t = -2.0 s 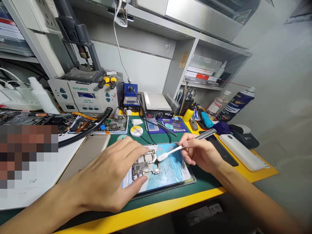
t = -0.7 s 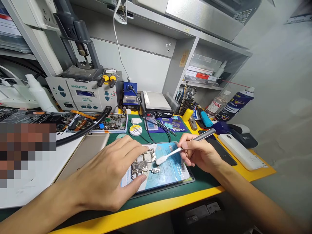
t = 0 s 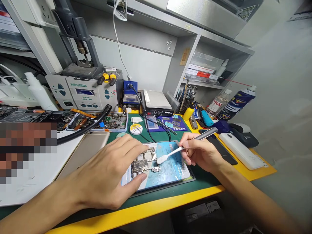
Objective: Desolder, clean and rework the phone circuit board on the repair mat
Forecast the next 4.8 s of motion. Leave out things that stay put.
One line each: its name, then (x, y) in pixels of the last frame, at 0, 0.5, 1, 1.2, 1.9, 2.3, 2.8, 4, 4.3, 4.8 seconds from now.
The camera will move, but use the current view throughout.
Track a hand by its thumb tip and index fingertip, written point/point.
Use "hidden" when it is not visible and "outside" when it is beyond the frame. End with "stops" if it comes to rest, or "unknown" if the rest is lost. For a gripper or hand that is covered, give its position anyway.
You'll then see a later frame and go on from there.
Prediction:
left hand: (142, 169)/(151, 153) (142, 169)/(151, 153) (143, 169)/(151, 153) (142, 169)/(152, 152) (143, 169)/(151, 152) (142, 169)/(151, 151) (143, 167)/(150, 146) (142, 169)/(152, 149) stops

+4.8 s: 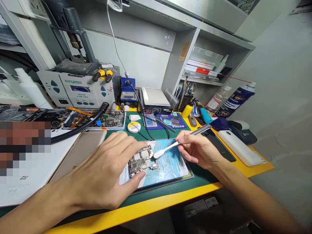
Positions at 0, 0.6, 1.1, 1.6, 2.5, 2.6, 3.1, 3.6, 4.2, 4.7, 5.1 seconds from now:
phone circuit board: (140, 161) (141, 161) (141, 162) (141, 162) (142, 161) (141, 161) (140, 158) (139, 157) (143, 155) (144, 153) (145, 153)
white toothbrush with gray handle: (183, 140) (182, 142) (181, 142) (180, 141) (193, 129) (201, 126) (212, 128) (197, 126) (176, 124) (183, 138) (182, 145)
left hand: (140, 167)/(149, 148) (140, 167)/(150, 149) (140, 166)/(150, 150) (141, 166)/(151, 148) (139, 167)/(148, 149) (139, 168)/(146, 149) (139, 168)/(143, 149) (139, 170)/(141, 152) (140, 170)/(146, 148) (138, 168)/(147, 145) (139, 168)/(148, 148)
right hand: (179, 141)/(179, 142) (179, 141)/(179, 143) (178, 141)/(179, 142) (178, 141)/(178, 141) (189, 124)/(185, 130) (197, 121)/(189, 125) (213, 136)/(191, 117) (198, 147)/(186, 115) (189, 140)/(176, 132) (176, 138)/(185, 148) (175, 145)/(182, 153)

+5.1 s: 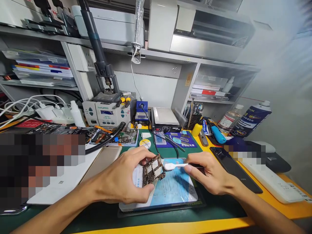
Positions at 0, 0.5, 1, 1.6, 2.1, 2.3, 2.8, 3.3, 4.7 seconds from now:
left hand: (147, 185)/(156, 165) (149, 185)/(158, 165) (150, 186)/(159, 165) (150, 186)/(158, 166) (151, 185)/(159, 164) (152, 185)/(160, 165) (151, 183)/(158, 165) stops
right hand: (181, 165)/(191, 175) (182, 165)/(187, 173) (183, 167)/(186, 173) (185, 164)/(184, 168) (185, 164)/(184, 166) (186, 165)/(185, 169) (184, 167)/(194, 173) (185, 166)/(196, 175) (185, 165)/(199, 176)

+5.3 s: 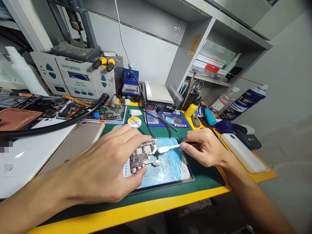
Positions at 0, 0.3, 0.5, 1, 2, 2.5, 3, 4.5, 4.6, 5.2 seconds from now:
right hand: (179, 144)/(190, 153) (180, 144)/(193, 154) (180, 143)/(192, 153) (179, 145)/(191, 154) (179, 149)/(188, 157) (178, 146)/(187, 154) (179, 145)/(184, 152) stops

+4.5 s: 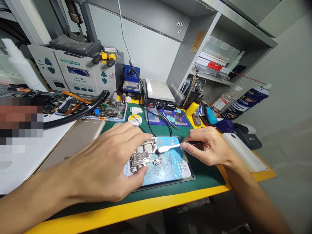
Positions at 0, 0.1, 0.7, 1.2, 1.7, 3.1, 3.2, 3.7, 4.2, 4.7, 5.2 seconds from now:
left hand: (145, 160)/(154, 141) (145, 160)/(154, 140) (144, 160)/(154, 141) (144, 160)/(154, 141) (144, 160)/(154, 141) (142, 161)/(154, 143) (141, 162)/(154, 143) (140, 162)/(155, 144) (138, 165)/(156, 144) stops
right hand: (180, 144)/(186, 152) (180, 144)/(186, 151) (180, 144)/(186, 152) (180, 146)/(185, 153) (180, 145)/(185, 152) (179, 146)/(190, 153) (179, 146)/(193, 153) (180, 149)/(198, 153) (178, 148)/(193, 153) (176, 146)/(184, 152) (176, 145)/(184, 152)

